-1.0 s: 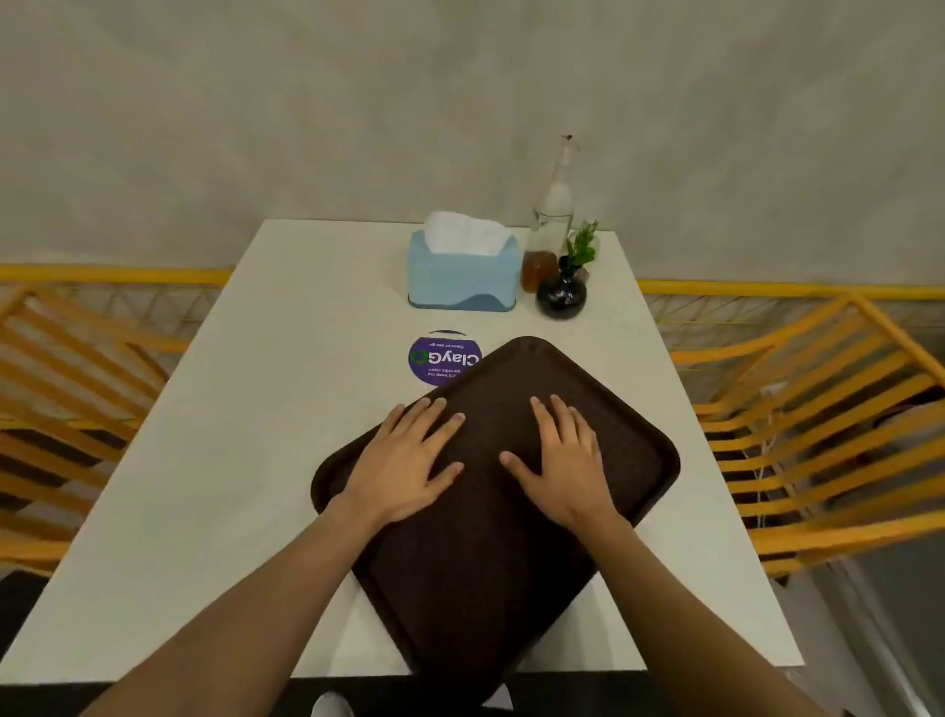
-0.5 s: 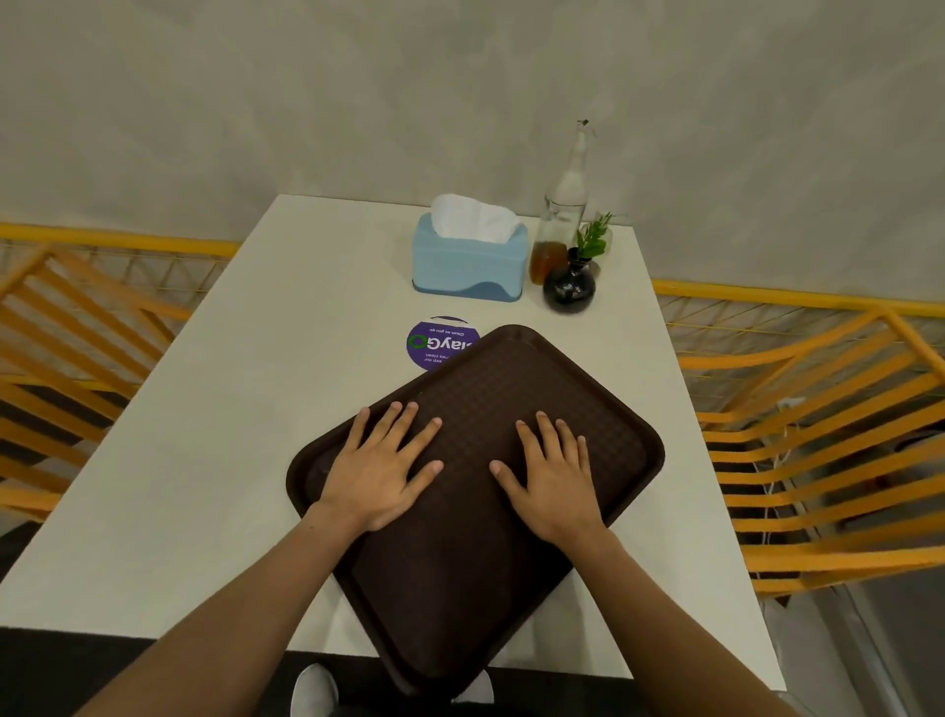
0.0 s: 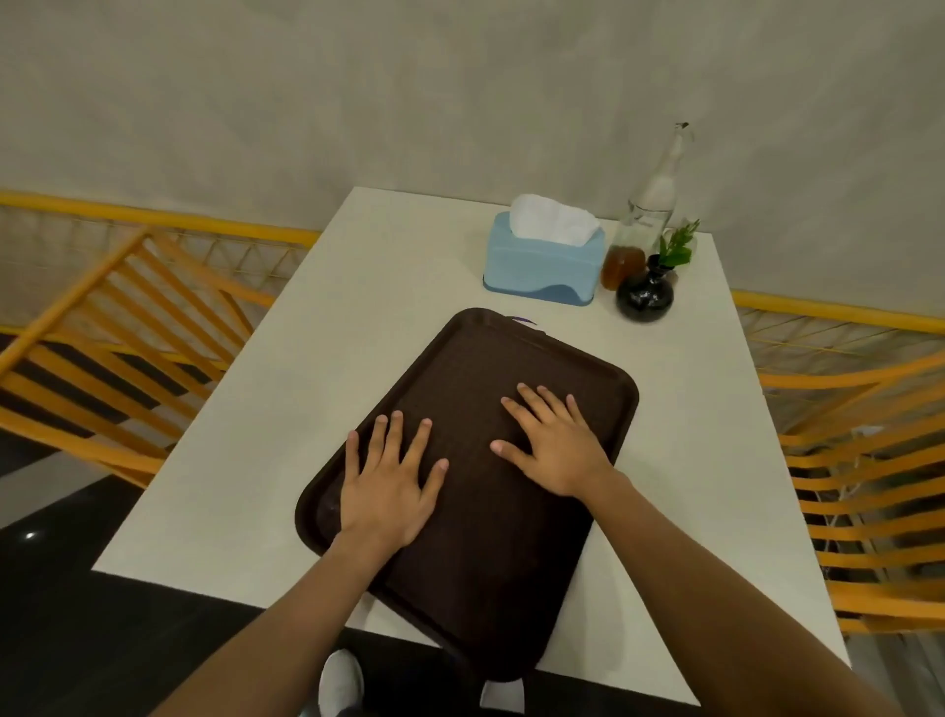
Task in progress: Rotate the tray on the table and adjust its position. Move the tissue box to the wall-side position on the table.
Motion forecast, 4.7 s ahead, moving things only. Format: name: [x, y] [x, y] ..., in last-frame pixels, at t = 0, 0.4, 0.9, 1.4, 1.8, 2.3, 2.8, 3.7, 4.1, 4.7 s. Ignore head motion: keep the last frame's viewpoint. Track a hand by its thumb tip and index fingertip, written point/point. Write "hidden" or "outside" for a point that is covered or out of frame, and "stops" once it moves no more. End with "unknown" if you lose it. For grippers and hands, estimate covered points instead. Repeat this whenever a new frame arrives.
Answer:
dark brown plastic tray: [472, 470] [443, 452] [426, 449] [398, 422] [361, 407] [359, 407] [369, 409] [368, 407] [364, 384] [364, 384]
left hand: [441, 458]/[424, 415] [370, 431]/[364, 391] [316, 428]/[316, 390] [263, 411]/[266, 373] [227, 393]/[230, 360] [220, 396]/[221, 359] [232, 400]/[233, 362] [232, 394]/[235, 358] [266, 393]/[264, 345] [500, 254]/[477, 220]
right hand: [497, 438]/[507, 396] [532, 453]/[562, 423] [507, 478]/[534, 442] [472, 421]/[494, 391] [435, 401]/[458, 373] [424, 404]/[446, 380] [434, 407]/[459, 379] [425, 405]/[458, 375] [432, 420]/[469, 400] [562, 273]/[586, 253]

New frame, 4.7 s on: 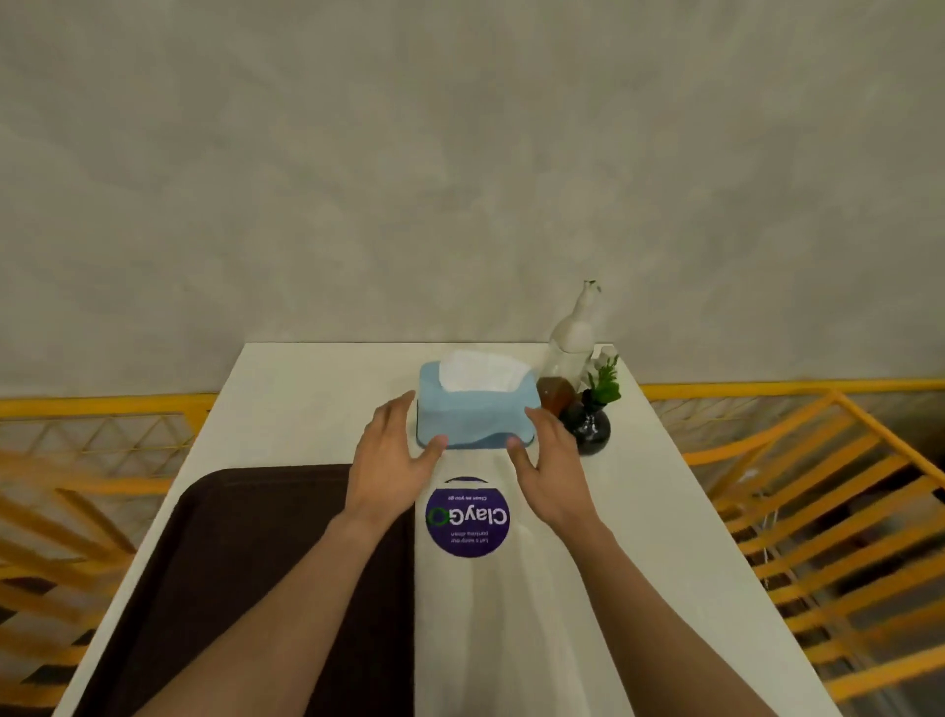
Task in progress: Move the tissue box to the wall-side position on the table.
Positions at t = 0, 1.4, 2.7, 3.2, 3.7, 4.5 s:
light blue tissue box: [477, 405] [436, 387] [270, 394] [289, 351] stops
left hand: [446, 433]/[410, 394] [414, 405]/[384, 373] [234, 424]/[201, 386] [252, 384]/[229, 352] [255, 377]/[239, 360] [254, 376]/[234, 349]
right hand: [512, 437]/[529, 408] [465, 412]/[491, 376] [283, 410]/[322, 375] [301, 371]/[333, 345] [318, 372]/[342, 358] [310, 374]/[336, 355]

